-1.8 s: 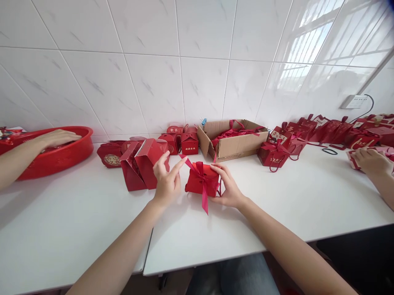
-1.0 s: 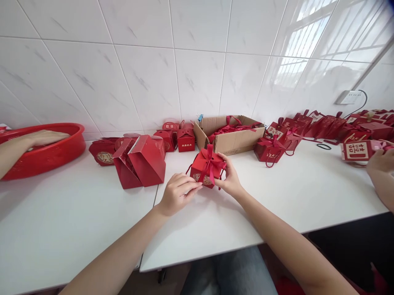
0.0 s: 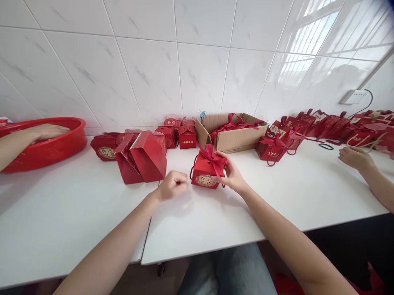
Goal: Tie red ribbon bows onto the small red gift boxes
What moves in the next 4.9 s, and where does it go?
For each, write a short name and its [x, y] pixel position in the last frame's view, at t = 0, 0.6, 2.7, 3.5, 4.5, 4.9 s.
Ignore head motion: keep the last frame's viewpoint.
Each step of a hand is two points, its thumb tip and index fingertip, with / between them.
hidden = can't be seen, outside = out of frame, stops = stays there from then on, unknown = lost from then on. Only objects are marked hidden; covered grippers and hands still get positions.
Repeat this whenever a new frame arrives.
small red gift box with ribbon bow: [207, 170] [208, 168] [363, 147] stops
tall plain red gift box: [149, 155] [149, 155] [149, 155] [149, 155] [153, 153] [163, 156]
left hand: [189, 183]/[178, 192] [192, 171]/[189, 166] [207, 192]/[206, 195] [190, 170]/[186, 164] [155, 155]/[139, 144] [160, 153]/[148, 148]

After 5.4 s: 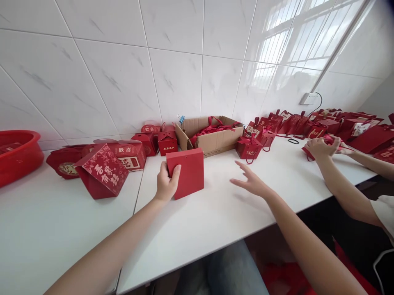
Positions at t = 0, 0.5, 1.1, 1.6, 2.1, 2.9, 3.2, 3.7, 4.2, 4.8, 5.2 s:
tall plain red gift box: [187, 173] [200, 170] [201, 172] [203, 173] [207, 173] [210, 174] [211, 174] [212, 178] stops
cardboard box of red ribbons: [210, 136] [210, 136] [210, 136] [210, 136] [210, 136] [221, 133] stops
left hand: [178, 165]/[174, 167] [194, 162]/[191, 159] [196, 162]/[193, 160] [196, 162]/[193, 162] [187, 153]/[195, 157] [201, 156]/[204, 154] [198, 160]/[204, 158] [200, 162]/[205, 161] stops
right hand: [233, 179]/[235, 161] [208, 161]/[211, 149] [210, 157]/[210, 152] [211, 156]/[212, 158] [214, 157]/[215, 158] [222, 152]/[216, 155] [237, 144]/[223, 151] [204, 143]/[205, 137] [225, 141]/[221, 132] [218, 144]/[218, 141] [217, 138]/[217, 139]

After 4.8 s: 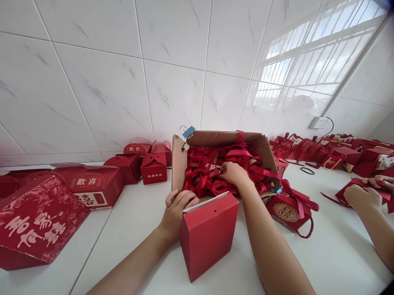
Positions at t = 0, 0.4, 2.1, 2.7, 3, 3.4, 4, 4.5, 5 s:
cardboard box of red ribbons: [224, 166] [224, 166] [222, 168] [225, 168] [226, 169] [226, 169] [218, 166] [201, 169] [201, 169]
white printed wedding card: hidden hidden [258, 143] [214, 182] [219, 180] [226, 177] [240, 170] [266, 226] hidden
red strap handle with gold stud: hidden hidden hidden hidden hidden hidden [235, 134] [223, 175] [205, 257]
left hand: [194, 208]/[200, 205] [193, 206]/[199, 205] [193, 207]/[200, 203] [194, 208]/[200, 205] [195, 210]/[200, 207] [195, 209]/[200, 207] [196, 206]/[201, 190] [166, 173]/[169, 161] unknown
right hand: [221, 176]/[220, 171] [220, 169]/[220, 168] [282, 145]/[275, 144] [206, 162]/[209, 172] [202, 173]/[198, 172] [203, 172]/[199, 171] [243, 141]/[242, 136] [254, 176]/[255, 172] unknown

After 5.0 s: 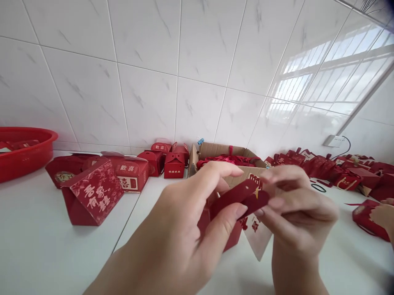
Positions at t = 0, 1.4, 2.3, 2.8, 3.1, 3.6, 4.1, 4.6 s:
white printed wedding card: [257, 232] [268, 255] [260, 241] [267, 235] [269, 240] [268, 240] [266, 241] [269, 244]
red strap handle with gold stud: [241, 197] [234, 210] [232, 195] [241, 190] [248, 192] [249, 195] [246, 188] [253, 190]
left hand: [233, 206]/[245, 179] [234, 207]/[250, 208] [225, 187]/[234, 193] [236, 190]/[243, 195] [240, 194]/[249, 199] [243, 199]/[253, 200] [246, 189]/[252, 195] [244, 194]/[251, 200]
right hand: [258, 203]/[268, 208] [243, 215]/[248, 215] [236, 193]/[233, 195] [243, 202]/[247, 200] [248, 203]/[253, 204] [243, 205]/[256, 207] [240, 199]/[249, 196] [248, 204]/[257, 206]

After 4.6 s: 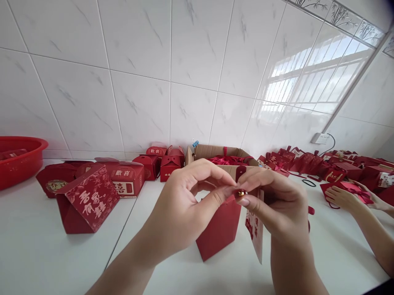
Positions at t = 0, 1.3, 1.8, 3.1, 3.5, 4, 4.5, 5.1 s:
white printed wedding card: [255, 228] [255, 227] [258, 233] [250, 228] [257, 217] [262, 183] [238, 187] [237, 183]
left hand: [232, 186]/[238, 191] [224, 206]/[213, 204] [224, 210]/[215, 201] [224, 199]/[224, 193] [220, 197]/[221, 205] [215, 203]/[218, 207] [216, 203]/[215, 197] [217, 202]/[215, 193]
right hand: [238, 196]/[244, 196] [238, 202]/[235, 201] [239, 210]/[237, 211] [240, 199]/[240, 184] [266, 179]/[260, 191] [338, 147]/[292, 173] [246, 148]/[250, 176] [248, 148]/[248, 176]

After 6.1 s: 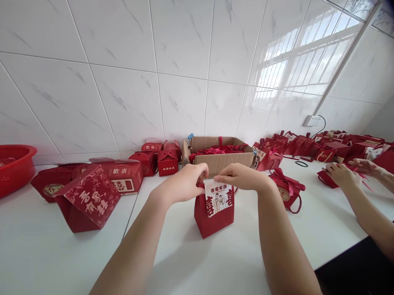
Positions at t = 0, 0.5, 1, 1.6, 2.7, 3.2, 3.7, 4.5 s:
left hand: [203, 190]/[206, 182] [202, 191]/[199, 191] [203, 192]/[210, 182] [203, 190]/[210, 184] [203, 190]/[210, 183] [206, 191]/[211, 184] [207, 192]/[212, 189] [212, 193]/[210, 197]
right hand: [213, 183]/[228, 190] [222, 189]/[217, 191] [222, 189]/[219, 194] [223, 187]/[217, 191] [222, 187]/[219, 191] [221, 188]/[218, 192] [223, 190]/[218, 194] [224, 190]/[221, 190]

